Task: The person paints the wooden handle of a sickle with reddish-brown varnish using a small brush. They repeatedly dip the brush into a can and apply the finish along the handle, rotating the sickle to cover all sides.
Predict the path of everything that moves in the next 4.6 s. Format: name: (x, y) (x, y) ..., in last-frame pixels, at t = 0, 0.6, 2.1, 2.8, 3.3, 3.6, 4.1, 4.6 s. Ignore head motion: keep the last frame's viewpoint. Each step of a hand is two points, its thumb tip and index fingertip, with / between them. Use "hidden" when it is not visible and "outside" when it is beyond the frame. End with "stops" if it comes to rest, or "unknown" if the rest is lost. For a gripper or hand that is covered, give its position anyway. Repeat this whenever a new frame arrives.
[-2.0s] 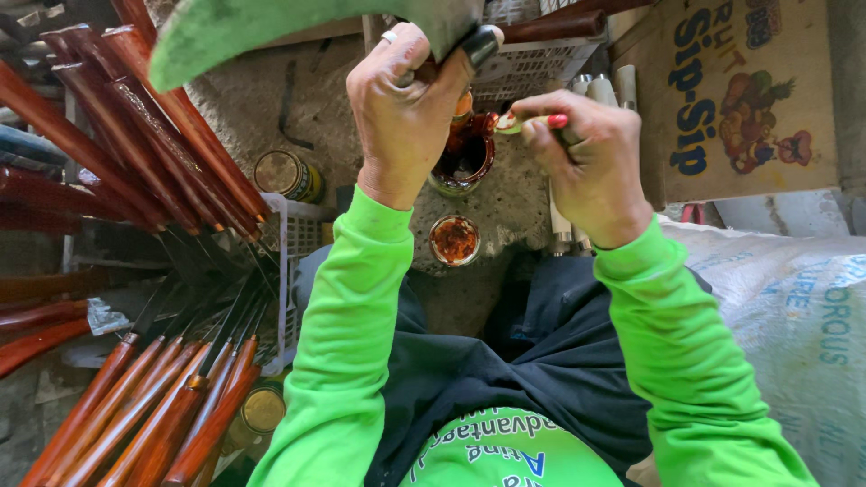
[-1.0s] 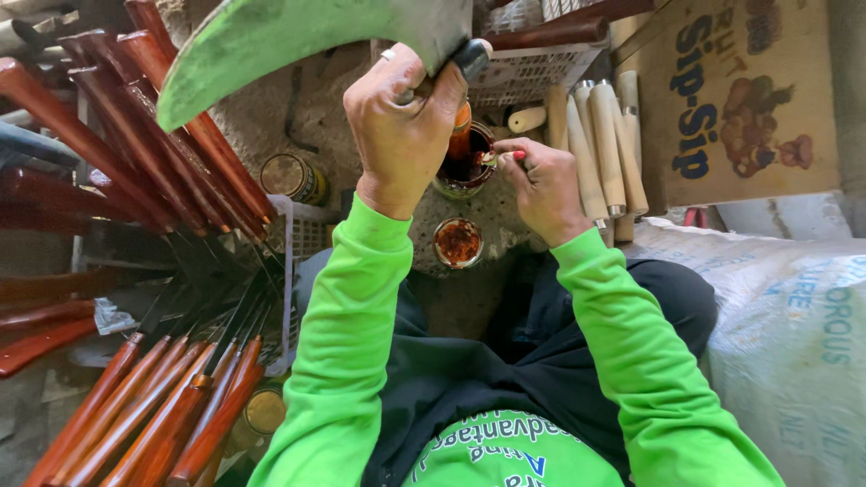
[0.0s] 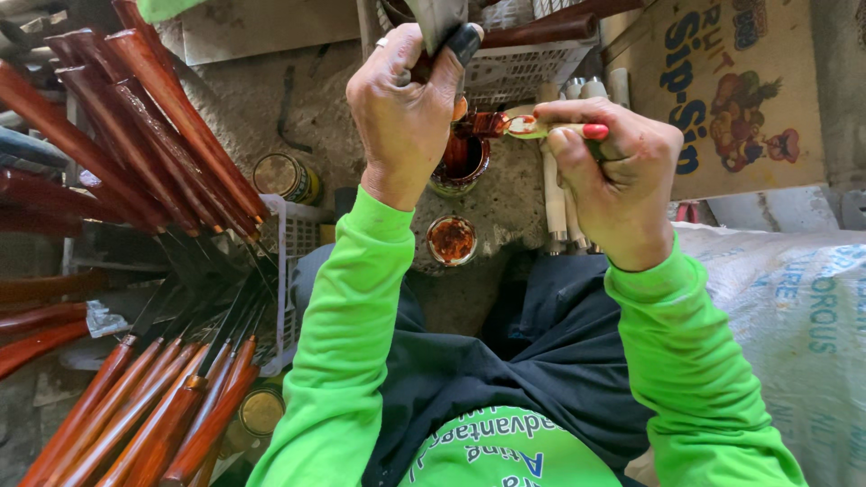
curved steel sickle with wooden handle: (438, 24) (434, 25) (441, 20) (418, 20) (420, 17) (426, 23) (415, 36) (417, 42)
small red-tipped paintbrush: (530, 127) (492, 160) (494, 151) (472, 164) (493, 165) (497, 170) (505, 172) (506, 177)
left hand: (470, 35)/(443, 59) (459, 32)/(450, 42) (470, 40)/(439, 20) (454, 53)/(444, 58) (441, 34)/(431, 11) (450, 40)/(435, 20) (450, 34)/outside (445, 38)/(418, 13)
right hand: (560, 125)/(545, 111) (499, 154)/(494, 144) (506, 150)/(502, 139) (467, 163)/(467, 159) (503, 159)/(499, 155) (508, 170)/(501, 164) (515, 168)/(513, 165) (518, 171)/(514, 168)

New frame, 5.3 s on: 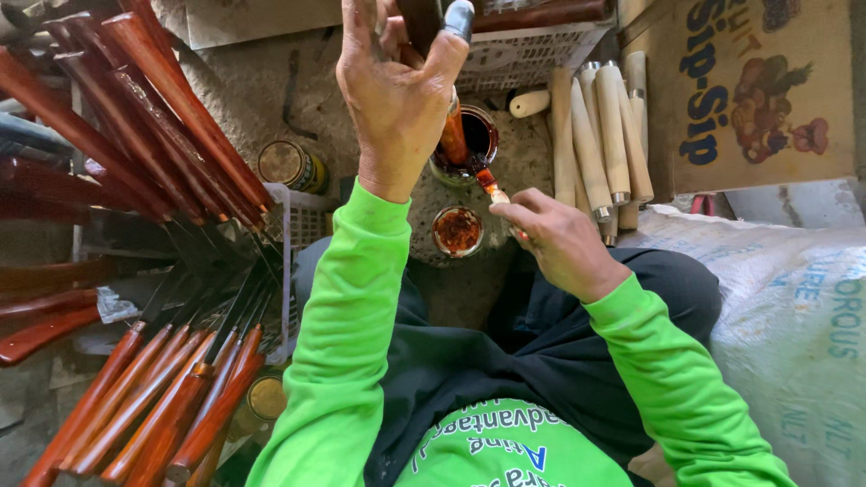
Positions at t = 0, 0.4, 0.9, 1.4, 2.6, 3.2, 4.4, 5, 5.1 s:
curved steel sickle with wooden handle: (424, 22) (420, 16) (399, 13) (370, 29) (371, 39) (361, 39) (387, 40) stops
small red-tipped paintbrush: (501, 199) (521, 182) (575, 172) (562, 121) (544, 118) (567, 126) (564, 110) (577, 117) (566, 110)
left hand: (452, 25)/outside (447, 34)/outside (435, 49)/outside (438, 76)/outside (438, 85)/(383, 2) (438, 93)/(385, 7) (444, 47)/(435, 4) (443, 59)/(435, 1) (446, 55)/(442, 13)
right hand: (523, 236)/(494, 208) (539, 211)/(525, 183) (619, 189)/(604, 174) (606, 135)/(584, 123) (567, 130)/(559, 111) (596, 138)/(584, 119) (605, 124)/(587, 115) (616, 132)/(597, 122) (602, 125)/(586, 115)

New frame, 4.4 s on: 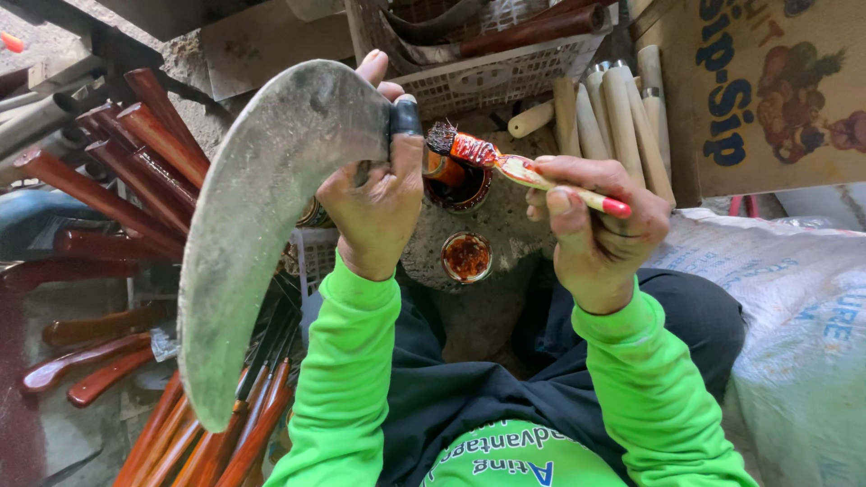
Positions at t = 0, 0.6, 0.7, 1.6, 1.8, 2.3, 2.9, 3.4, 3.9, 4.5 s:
curved steel sickle with wooden handle: (345, 122) (345, 118) (346, 118) (366, 114) (376, 107) (419, 61) (441, 69) (446, 65) (442, 64) (449, 67)
small red-tipped paintbrush: (522, 170) (533, 179) (522, 172) (528, 184) (547, 196) (527, 246) (497, 243) (510, 241) (500, 247) (494, 235)
left hand: (403, 118)/(386, 83) (405, 127)/(383, 83) (406, 124)/(391, 94) (427, 125)/(392, 62) (437, 109)/(372, 43) (480, 87)/(406, 4) (490, 101)/(424, 23) (488, 98)/(427, 14) (486, 94)/(433, 22) (491, 102)/(447, 25)
right hand: (561, 185)/(549, 171) (570, 196)/(557, 180) (558, 188)/(546, 172) (565, 199)/(552, 179) (589, 212)/(575, 191) (565, 286)/(548, 263) (552, 292)/(502, 270) (562, 286)/(511, 262) (544, 298)/(501, 271) (535, 289)/(495, 255)

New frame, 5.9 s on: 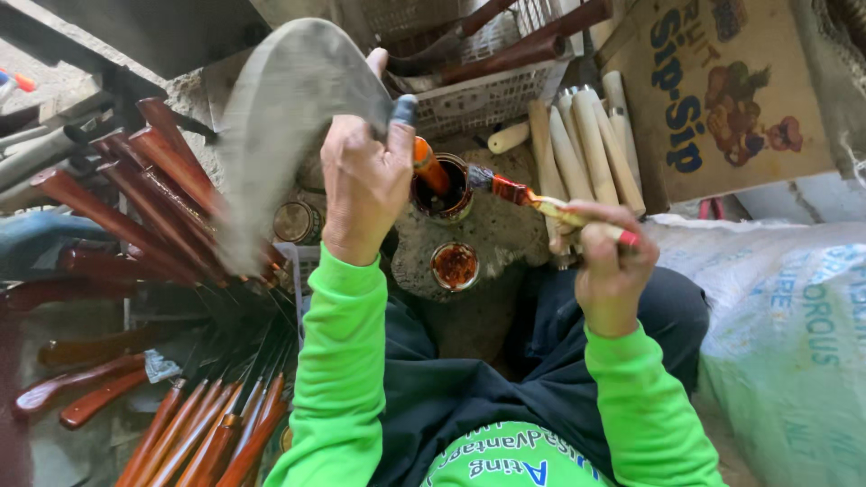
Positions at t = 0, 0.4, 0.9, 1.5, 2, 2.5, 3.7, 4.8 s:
curved steel sickle with wooden handle: (345, 84) (308, 97) (300, 115) (315, 120) (324, 119) (329, 118) (347, 108) (376, 101)
small red-tipped paintbrush: (552, 207) (533, 183) (520, 191) (518, 179) (508, 176) (513, 174) (526, 175) (519, 181)
left hand: (404, 107)/(390, 94) (367, 106)/(351, 77) (357, 119)/(358, 110) (376, 135)/(347, 94) (382, 133)/(361, 115) (388, 131)/(381, 119) (423, 120)/(384, 84) (417, 114)/(400, 103)
right hand: (589, 227)/(575, 211) (584, 191)/(571, 180) (568, 199)/(549, 189) (559, 184)/(542, 174) (554, 179)/(536, 169) (556, 177)/(540, 166) (564, 191)/(549, 171) (558, 198)/(540, 178)

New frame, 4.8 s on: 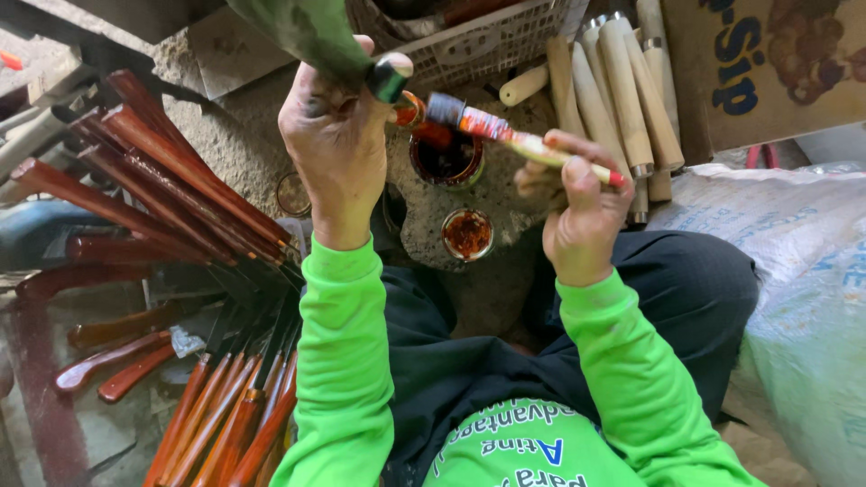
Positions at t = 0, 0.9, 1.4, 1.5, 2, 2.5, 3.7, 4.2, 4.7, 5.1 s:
curved steel sickle with wooden handle: (341, 57) (349, 66) (350, 61) (350, 59) (343, 57) (340, 54) (317, 69) (337, 62) (341, 62) (348, 57)
small red-tipped paintbrush: (528, 143) (519, 154) (531, 137) (523, 145) (538, 144) (536, 138) (520, 159) (520, 150) (534, 143) (538, 160)
left hand: (394, 69)/(372, 57) (395, 73)/(397, 59) (394, 70)/(390, 48) (397, 66)/(390, 44) (382, 54)/(363, 34) (379, 61)/(393, 36) (363, 63)/(294, 25) (398, 64)/(322, 15) (404, 53)/(307, 7) (404, 45)/(329, 16)
right hand: (575, 163)/(554, 138) (563, 169)/(546, 145) (576, 154)/(560, 128) (568, 162)/(550, 138) (585, 166)/(569, 139) (582, 161)/(567, 132) (565, 174)/(547, 147) (564, 167)/(546, 143) (581, 162)/(562, 138) (584, 179)/(565, 156)

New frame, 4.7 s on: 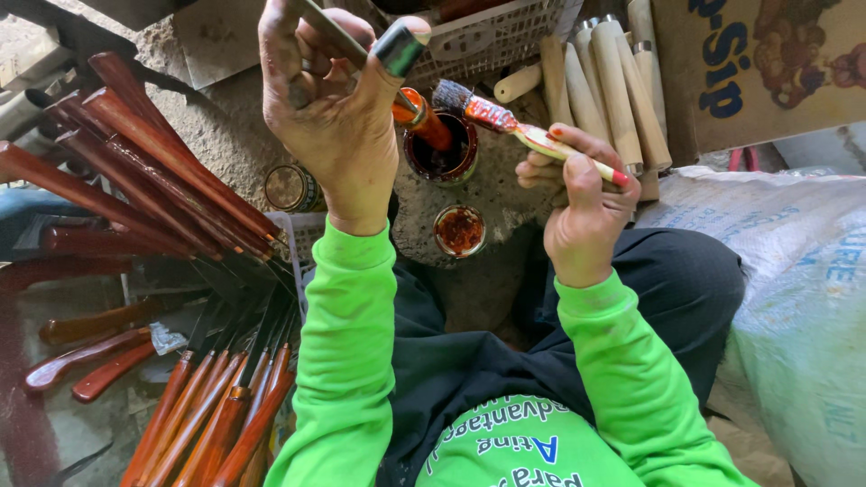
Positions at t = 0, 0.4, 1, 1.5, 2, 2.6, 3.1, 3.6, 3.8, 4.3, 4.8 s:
curved steel sickle with wooden handle: (345, 45) (352, 40) (354, 47) (352, 36) (351, 21) (361, 23) (362, 39) (350, 74) (322, 82) (269, 74) (250, 64)
small red-tipped paintbrush: (533, 135) (537, 152) (542, 143) (519, 167) (524, 144) (515, 154) (520, 161) (517, 175) (535, 159) (521, 131) (534, 154)
left hand: (408, 38)/outside (409, 30)/outside (414, 41)/(342, 17) (393, 43)/(380, 21) (396, 39)/(404, 20) (405, 40)/(421, 29) (416, 50)/(402, 25) (429, 58)/outside (401, 57)/outside (303, 55)/outside (278, 74)/outside
right hand: (579, 155)/(561, 131) (583, 172)/(563, 149) (589, 161)/(573, 137) (564, 186)/(546, 162) (570, 161)/(554, 137) (562, 160)/(539, 143) (572, 167)/(549, 151) (567, 177)/(545, 163) (583, 168)/(562, 150) (568, 142)/(546, 122) (583, 165)/(562, 145)

